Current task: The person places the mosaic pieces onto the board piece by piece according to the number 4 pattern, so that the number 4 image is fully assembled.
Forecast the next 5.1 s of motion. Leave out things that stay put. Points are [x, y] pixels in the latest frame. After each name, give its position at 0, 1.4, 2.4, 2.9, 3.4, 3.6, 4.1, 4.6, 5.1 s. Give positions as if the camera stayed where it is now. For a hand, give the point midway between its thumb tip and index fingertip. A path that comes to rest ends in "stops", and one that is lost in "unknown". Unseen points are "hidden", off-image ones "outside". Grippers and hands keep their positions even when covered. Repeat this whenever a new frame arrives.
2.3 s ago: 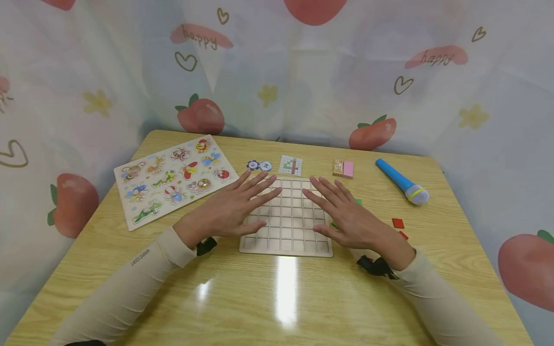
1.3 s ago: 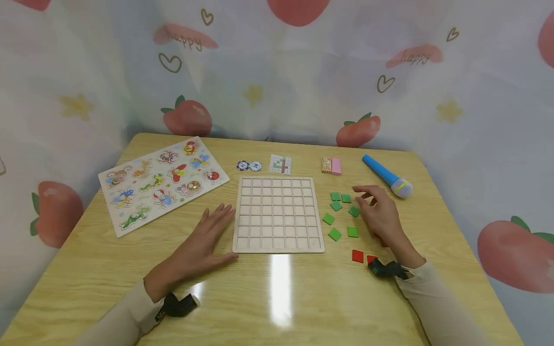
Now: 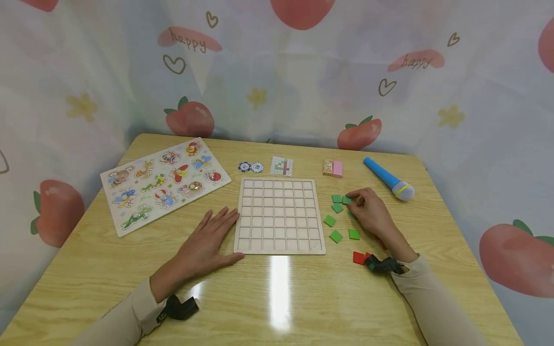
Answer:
dark green square tile: [346, 200] [287, 184] stops
dark green square tile: [355, 213] [355, 213] [355, 213] [355, 213] [355, 213] [355, 212] [354, 211] [343, 206] [292, 193]
right hand: [350, 202] [288, 185] [321, 179] [362, 209] [362, 214] [361, 214] [360, 213] [347, 206] [297, 194]

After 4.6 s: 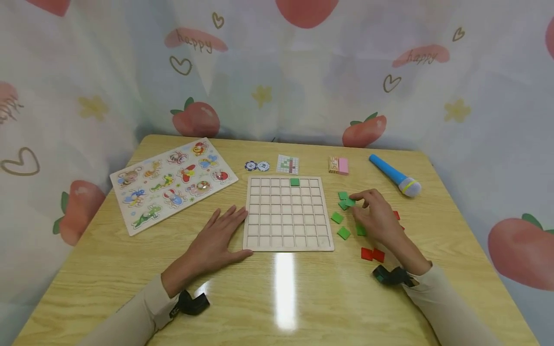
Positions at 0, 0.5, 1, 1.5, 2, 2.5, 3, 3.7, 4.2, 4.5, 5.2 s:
dark green square tile: [350, 203] [299, 190] [285, 189] stops
light green square tile: [344, 233] [344, 233] [344, 233] [344, 233] [344, 233] [344, 233] [344, 233] [344, 232] [341, 234] [331, 222] [281, 197]
right hand: [354, 203] [304, 192] [287, 190] [287, 192] [302, 190] [355, 218] [353, 229] [348, 233] [345, 237] [334, 225] [284, 199]

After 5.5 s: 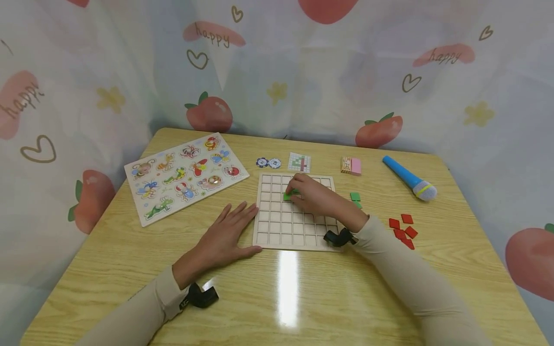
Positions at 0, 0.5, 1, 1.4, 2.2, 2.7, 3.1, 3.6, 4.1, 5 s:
light green square tile: [349, 218] [349, 218] [349, 218] [349, 218] [349, 217] [349, 219] [342, 215] [293, 205] [275, 205] [275, 204]
right hand: [290, 199] [288, 200] [304, 197] [358, 211] [354, 221] [354, 223] [347, 219] [296, 210] [277, 209] [357, 203]

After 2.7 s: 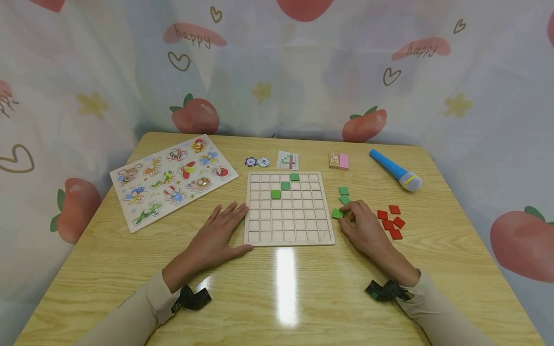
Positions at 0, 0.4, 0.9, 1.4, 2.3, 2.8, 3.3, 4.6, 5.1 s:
light green square tile: [338, 213] [331, 210] [281, 203] [264, 203] stops
dark green square tile: [345, 200] [345, 200] [345, 200] [345, 200] [345, 200] [345, 200] [343, 200] [264, 214] [265, 212]
right hand: [343, 217] [335, 214] [285, 208] [267, 207] [344, 197] [357, 201] [345, 204] [266, 217] [274, 212]

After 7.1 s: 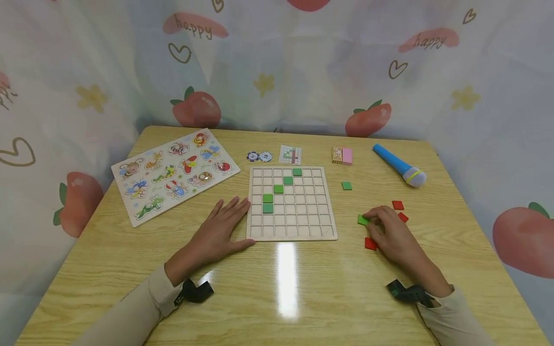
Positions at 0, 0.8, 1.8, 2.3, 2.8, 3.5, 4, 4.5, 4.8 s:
light green square tile: [364, 220] [287, 208] [279, 208] stops
dark green square tile: [346, 185] [346, 185] [346, 185] [346, 185] [346, 184] [329, 187] [292, 208] stops
right hand: [369, 223] [293, 211] [314, 189] [353, 175] [350, 185] [332, 190] [295, 213] [296, 213] [343, 191]

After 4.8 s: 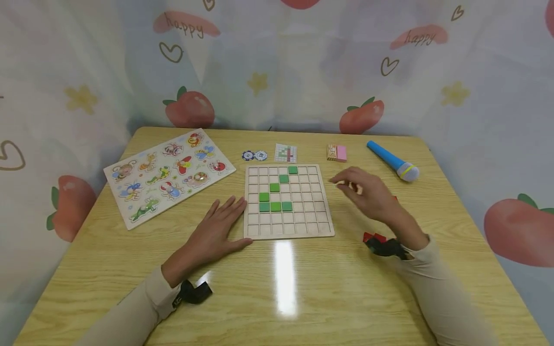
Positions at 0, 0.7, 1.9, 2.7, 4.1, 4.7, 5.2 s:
red square tile: [393, 200] [393, 199] [358, 182] [294, 178] stops
red square tile: [368, 237] [368, 237] [368, 237] [368, 237] [368, 237] [368, 235] [340, 203]
right hand: [338, 188] [399, 201] [361, 184] [296, 180] [374, 240] [372, 239] [344, 205]

